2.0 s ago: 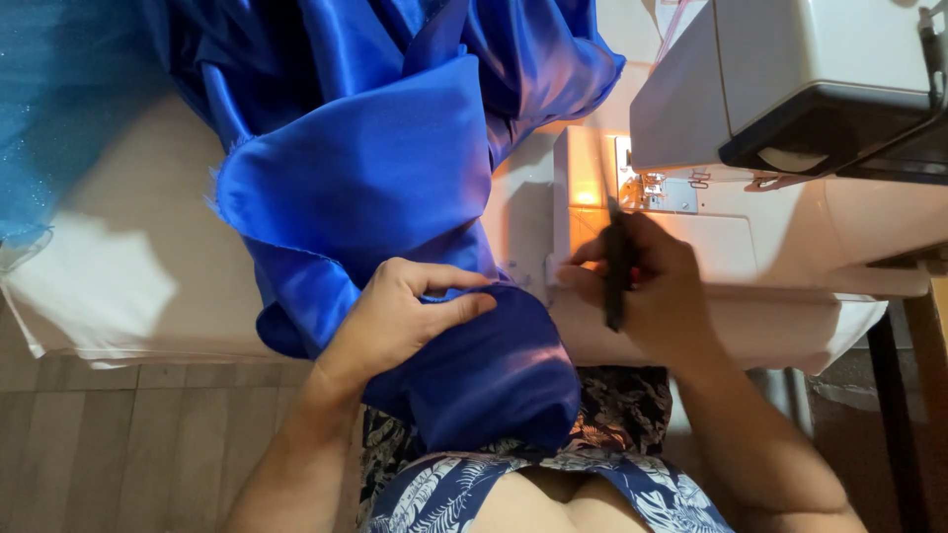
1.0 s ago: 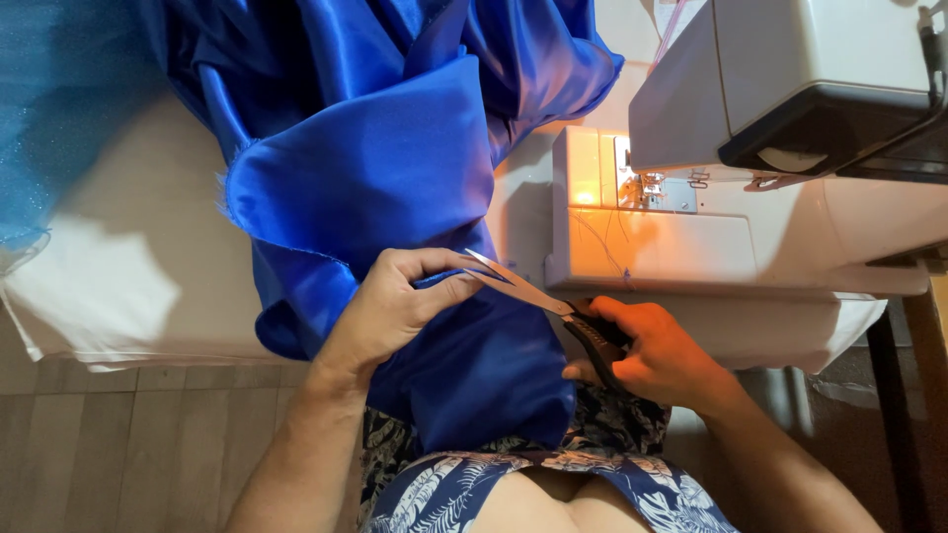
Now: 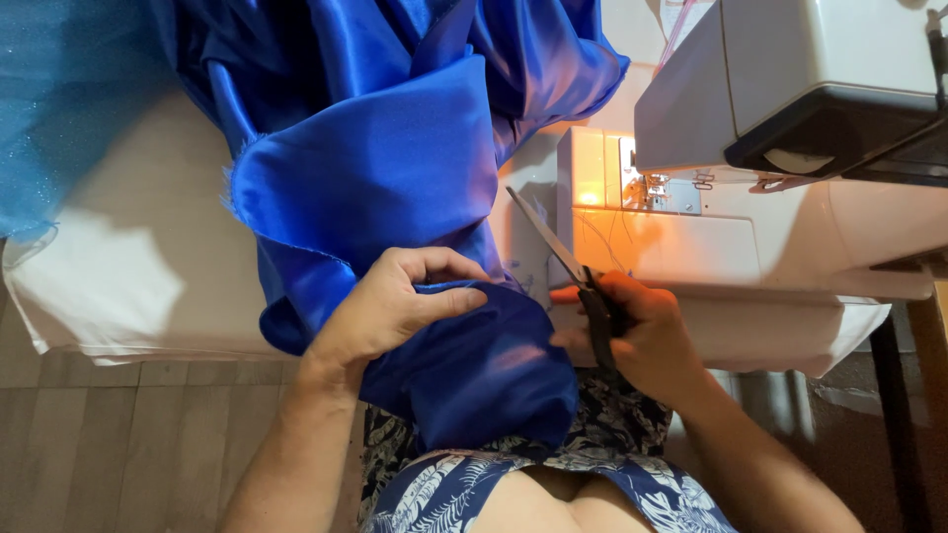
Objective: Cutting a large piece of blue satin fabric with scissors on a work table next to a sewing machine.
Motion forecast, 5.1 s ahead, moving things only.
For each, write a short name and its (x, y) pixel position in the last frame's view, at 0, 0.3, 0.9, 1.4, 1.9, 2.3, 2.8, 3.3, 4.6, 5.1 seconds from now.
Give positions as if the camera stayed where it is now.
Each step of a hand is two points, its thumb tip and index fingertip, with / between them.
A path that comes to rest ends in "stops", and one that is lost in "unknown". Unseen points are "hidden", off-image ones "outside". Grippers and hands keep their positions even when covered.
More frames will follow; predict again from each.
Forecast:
black-handled scissors: (582, 281) (576, 273) (588, 308) (590, 299) (605, 299) (588, 300) (589, 299) (602, 301) (636, 290) (651, 299)
left hand: (492, 300)/(497, 276) (468, 305)/(478, 290) (472, 285)/(492, 274) (462, 284)/(486, 271) (463, 281)/(488, 272) (463, 283)/(487, 272) (462, 280)/(486, 274) (466, 279)/(491, 274) (431, 262)/(450, 261) (469, 310)/(470, 283)
right hand: (546, 336)/(572, 304) (537, 320)/(557, 306) (604, 334)/(636, 320) (595, 326)/(641, 315) (596, 331)/(642, 314) (594, 330)/(641, 318) (597, 328)/(643, 317) (604, 330)/(635, 321) (589, 334)/(618, 330) (590, 337)/(622, 332)

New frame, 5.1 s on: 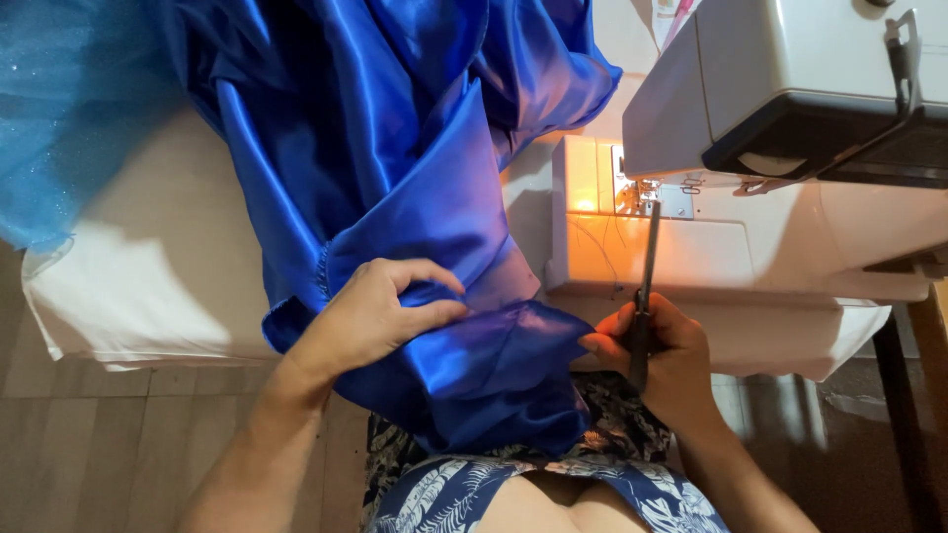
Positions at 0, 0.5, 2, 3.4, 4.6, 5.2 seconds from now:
black-handled scissors: (643, 301) (595, 332) (634, 325) (626, 295) stops
left hand: (463, 313)/(465, 287) (481, 263)/(459, 276) (530, 286)/(535, 277) (502, 283)/(530, 273) (501, 290)/(525, 281) (499, 294)/(527, 279)
right hand: (584, 339)/(615, 333) (560, 382)/(584, 369) (637, 389)/(658, 349) (635, 337)/(688, 314) (686, 340)/(686, 294) (670, 332)/(683, 295)

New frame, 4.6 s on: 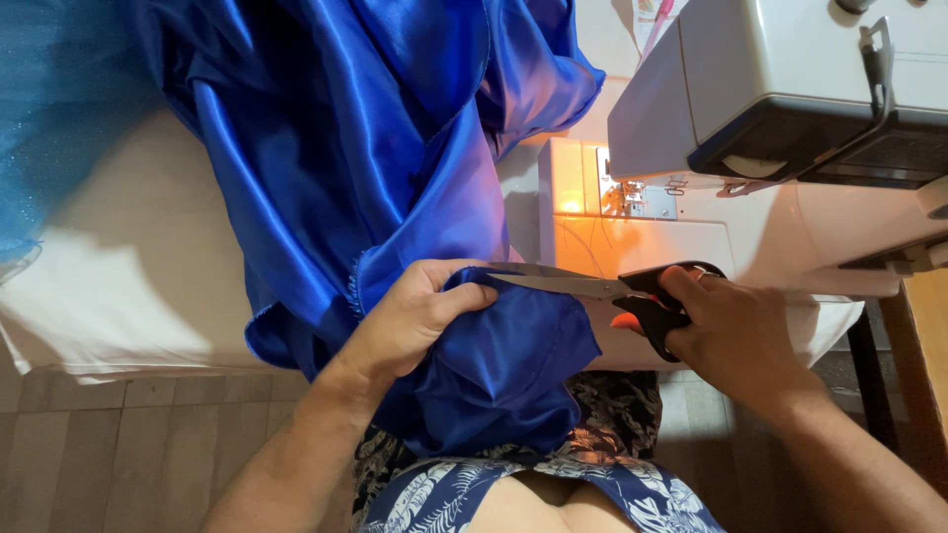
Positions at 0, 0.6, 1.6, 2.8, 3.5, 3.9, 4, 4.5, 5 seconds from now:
black-handled scissors: (615, 290) (614, 291) (623, 293) (595, 297) (589, 297) (589, 297) (589, 298) (611, 272) (597, 276)
left hand: (495, 292)/(519, 282) (494, 296)/(521, 280) (494, 293)/(521, 277) (511, 303)/(535, 287) (511, 314)/(538, 296) (511, 316)/(536, 296) (510, 317)/(537, 297) (511, 321)/(538, 306) (454, 325)/(486, 292)
right hand: (676, 339)/(675, 293) (661, 331)/(672, 294) (635, 337)/(674, 304) (619, 357)/(611, 293) (625, 344)/(601, 295) (615, 344)/(607, 307) (613, 346)/(606, 303) (612, 337)/(636, 312) (584, 335)/(595, 314)

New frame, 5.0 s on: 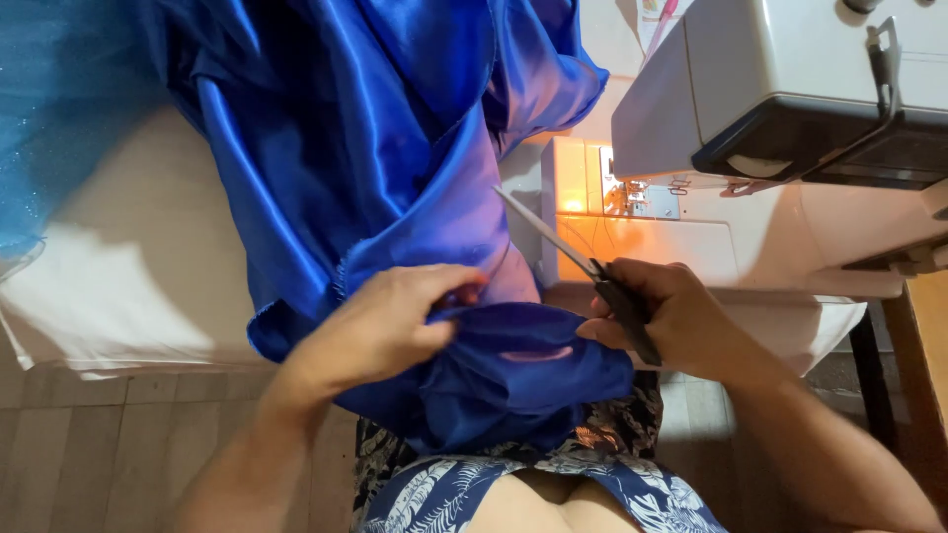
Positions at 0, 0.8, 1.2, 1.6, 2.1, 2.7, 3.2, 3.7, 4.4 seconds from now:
black-handled scissors: (598, 274) (624, 309) (603, 318) (588, 310) (580, 307) stops
left hand: (455, 322)/(487, 289) (517, 290)/(512, 270) (513, 281)/(515, 265) (507, 265)/(508, 258) (497, 266)/(497, 259) (500, 267)/(501, 263) (509, 267)/(507, 266) (506, 269)/(504, 268) (502, 267)/(499, 271)
right hand: (585, 333)/(596, 312) (614, 384)/(636, 351) (594, 392)/(617, 343) (574, 374)/(613, 334) (565, 369)/(610, 337) (568, 351)/(610, 332) (576, 373)/(614, 334) (569, 362)/(610, 325) (571, 359)/(615, 328)

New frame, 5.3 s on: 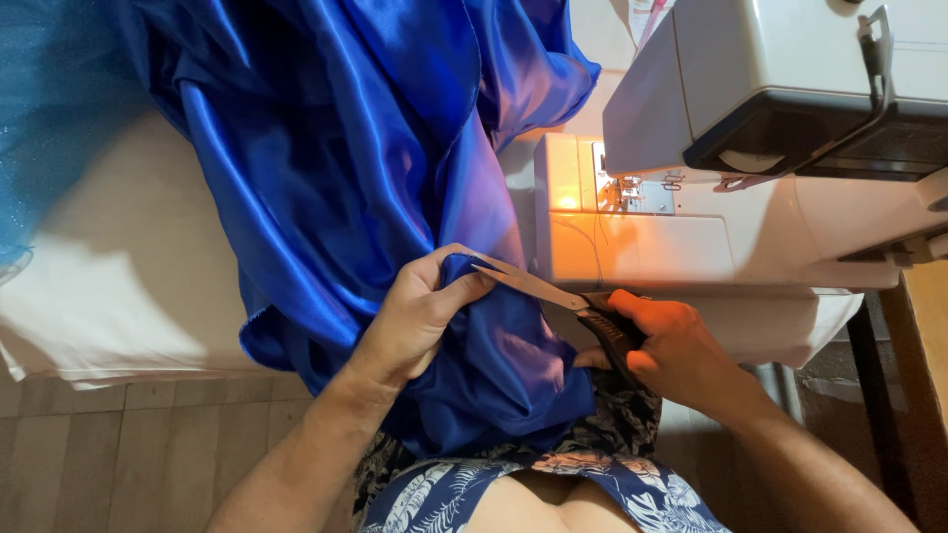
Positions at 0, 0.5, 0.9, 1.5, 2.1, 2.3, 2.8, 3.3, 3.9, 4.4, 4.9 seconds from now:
black-handled scissors: (578, 303) (575, 302) (582, 302) (580, 281) (620, 281) (618, 283) (591, 307) (582, 305) (583, 302) stops
left hand: (493, 271)/(491, 270) (498, 274)/(494, 275) (504, 277)/(499, 276) (525, 319)/(527, 297) (477, 295)/(452, 315) (493, 320)/(480, 300) (504, 277)/(505, 265) (498, 267)/(500, 264) (499, 265)/(502, 260) (513, 277)/(513, 265) (525, 296)/(526, 284)
right hand: (575, 361)/(614, 329) (577, 356)/(608, 325) (573, 357)/(610, 339) (559, 336)/(576, 318) (589, 345)/(610, 327) (586, 347)/(608, 329) (579, 377)/(612, 333) (577, 368)/(612, 323) (579, 355)/(617, 325) (586, 366)/(623, 320) (597, 351)/(633, 319)

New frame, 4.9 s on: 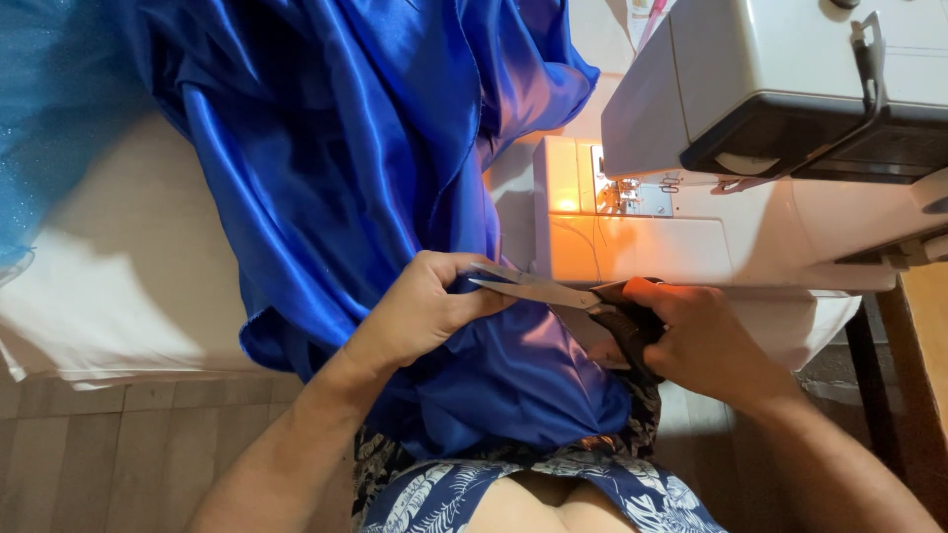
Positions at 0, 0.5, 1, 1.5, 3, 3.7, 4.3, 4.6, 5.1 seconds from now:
large royal blue satin fabric: (379, 197) (379, 199) (380, 199) (376, 174) (375, 117) (367, 124) (375, 123) stops
black-handled scissors: (588, 301) (588, 305) (588, 302) (560, 290) (610, 336) (598, 307) (604, 307) (612, 308) (614, 305)
left hand: (523, 297)/(524, 285) (517, 301)/(520, 289) (520, 302)/(523, 290) (534, 332)/(544, 322) (401, 261)/(406, 231) (378, 290)/(380, 272) (474, 341)/(454, 256) (486, 335)/(486, 268) (481, 326)/(500, 322)
right hand: (595, 352)/(630, 320) (588, 366)/(627, 328) (604, 350)/(624, 326) (547, 345)/(563, 311) (566, 381)/(600, 363) (559, 355)/(586, 340) (563, 355)/(588, 338) (569, 354)/(596, 339) (569, 353)/(596, 341)

